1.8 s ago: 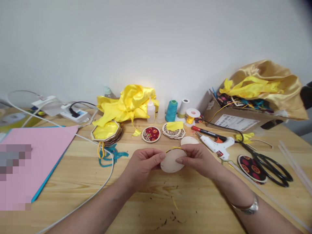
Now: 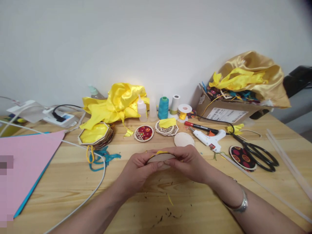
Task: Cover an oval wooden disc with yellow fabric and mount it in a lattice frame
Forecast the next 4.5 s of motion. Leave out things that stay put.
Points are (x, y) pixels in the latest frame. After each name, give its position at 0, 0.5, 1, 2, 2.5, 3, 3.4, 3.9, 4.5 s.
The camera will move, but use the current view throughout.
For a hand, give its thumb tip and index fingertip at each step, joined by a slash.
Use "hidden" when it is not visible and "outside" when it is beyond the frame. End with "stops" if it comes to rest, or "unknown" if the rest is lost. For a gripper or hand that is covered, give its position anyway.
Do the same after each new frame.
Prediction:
wooden disc covered with yellow fabric: (161, 157) (160, 156) (159, 156) (157, 158) (153, 152) (154, 152) (157, 156) stops
black scissors: (251, 150) (251, 150) (251, 150) (290, 133) (190, 135) (188, 143) (194, 156) (191, 157) (190, 157)
left hand: (166, 163)/(171, 156) (163, 161)/(168, 156) (162, 160)/(168, 154) (158, 157)/(161, 151) (154, 148)/(156, 142) (155, 149)/(157, 142) (159, 155)/(162, 149) (161, 159)/(163, 150) (161, 158)/(163, 148)
right hand: (166, 162)/(155, 153) (165, 161)/(154, 154) (173, 157)/(164, 144) (275, 146)/(276, 142) (180, 133)/(179, 142) (176, 145)/(174, 147) (185, 173)/(187, 157) (184, 175)/(189, 162) (182, 173)/(191, 164)

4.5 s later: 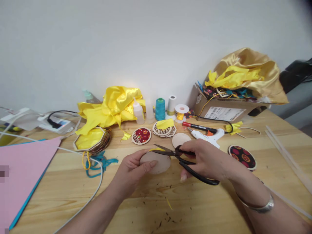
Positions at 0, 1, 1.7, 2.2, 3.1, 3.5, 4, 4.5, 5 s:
wooden disc covered with yellow fabric: (155, 161) (155, 162) (156, 165) (157, 167) (157, 167) (157, 167) (156, 167) (151, 160) (151, 158)
black scissors: (185, 161) (186, 161) (188, 163) (186, 163) (186, 165) (187, 164) (185, 162) (184, 150) (181, 159)
left hand: (158, 162)/(160, 151) (157, 162)/(160, 149) (158, 167)/(162, 156) (161, 168)/(166, 158) (160, 169)/(165, 161) (161, 168)/(166, 159) (161, 168)/(165, 162) (152, 156)/(154, 148) (153, 156)/(154, 148)
right hand: (180, 176)/(189, 166) (180, 173)/(189, 169) (183, 177)/(199, 168) (180, 174)/(197, 166) (180, 178)/(198, 167) (181, 175)/(199, 167) (182, 170)/(195, 165) (175, 154)/(186, 155) (171, 170)/(184, 162)

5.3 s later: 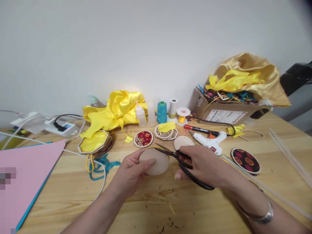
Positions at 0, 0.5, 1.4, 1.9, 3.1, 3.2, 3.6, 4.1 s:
wooden disc covered with yellow fabric: (154, 161) (155, 162) (155, 163) (155, 161) (155, 162) (155, 163) (153, 162) (147, 156)
black scissors: (183, 162) (184, 163) (185, 162) (187, 157) (185, 162) (185, 162) (189, 147) (177, 151)
left hand: (156, 159)/(158, 150) (156, 161)/(158, 152) (157, 162)/(159, 152) (156, 160)/(158, 152) (157, 163)/(159, 153) (157, 162)/(159, 153) (155, 159)/(156, 151) (148, 152)/(148, 143)
right hand: (174, 174)/(188, 164) (176, 171)/(190, 167) (182, 167)/(190, 170) (176, 163)/(189, 160) (182, 168)/(190, 171) (183, 168)/(190, 170) (176, 155)/(190, 157) (165, 158)/(175, 154)

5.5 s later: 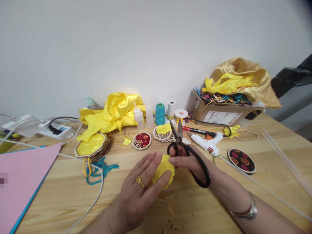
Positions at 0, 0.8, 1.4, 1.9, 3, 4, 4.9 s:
wooden disc covered with yellow fabric: (163, 172) (163, 173) (155, 160) (148, 159) (148, 158) (147, 158) (150, 160)
black scissors: (186, 151) (186, 150) (189, 145) (179, 156) (177, 165) (178, 165) (182, 160)
left hand: (155, 180)/(171, 174) (157, 187)/(175, 178) (154, 168)/(158, 156) (149, 155)/(149, 144) (149, 154)/(150, 144) (148, 155)/(148, 145) (150, 157)/(150, 150)
right hand: (168, 160)/(172, 159) (169, 163)/(173, 157) (171, 147)/(180, 153) (166, 162)/(176, 157) (162, 170)/(181, 168) (164, 170)/(183, 171) (174, 167)/(186, 161)

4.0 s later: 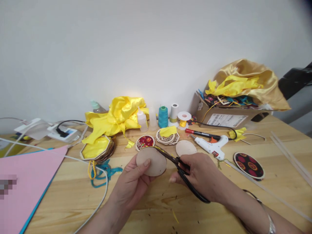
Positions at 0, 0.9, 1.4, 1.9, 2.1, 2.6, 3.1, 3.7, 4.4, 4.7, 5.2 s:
black scissors: (182, 170) (187, 164) (185, 166) (185, 168) (186, 168) (186, 167) (188, 162) (181, 171) stops
left hand: (152, 159)/(152, 149) (154, 161)/(154, 153) (156, 163)/(156, 154) (156, 163)/(156, 155) (157, 163)/(157, 154) (156, 163)/(156, 155) (152, 160)/(153, 153) (151, 158)/(149, 144) (152, 159)/(150, 146) stops
right hand: (168, 175)/(188, 176) (178, 171)/(190, 165) (175, 174)/(187, 167) (175, 174)/(191, 171) (177, 173)/(192, 172) (177, 174)/(195, 173) (175, 168)/(190, 163) (168, 176)/(182, 169) (166, 179)/(183, 174) (167, 179)/(183, 175) (167, 179)/(185, 179)

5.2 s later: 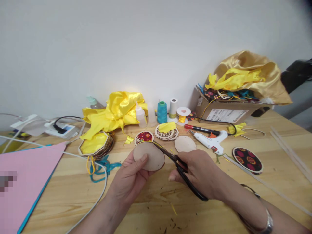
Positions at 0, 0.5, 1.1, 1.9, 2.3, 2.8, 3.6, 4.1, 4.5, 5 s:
wooden disc covered with yellow fabric: (149, 156) (148, 155) (153, 159) (154, 160) (154, 160) (154, 160) (154, 160) (154, 160) (155, 160) (157, 162)
black scissors: (180, 166) (184, 165) (183, 161) (183, 162) (184, 162) (187, 155) (185, 162) (185, 162) (190, 156) (187, 165)
left hand: (149, 153)/(149, 143) (148, 153)/(147, 145) (154, 157)/(155, 148) (156, 160)/(158, 151) (155, 160)/(156, 149) (155, 160)/(157, 152) (156, 159)/(157, 150) (155, 160)/(155, 151) (157, 160)/(157, 152) (160, 166)/(163, 153)
right hand: (166, 174)/(184, 173) (170, 168)/(186, 173) (172, 168)/(182, 157) (176, 165)/(189, 165) (176, 165)/(191, 165) (178, 163)/(189, 156) (184, 162)/(190, 163) (182, 164)/(193, 167) (180, 164)/(197, 160) (179, 176)/(192, 166)

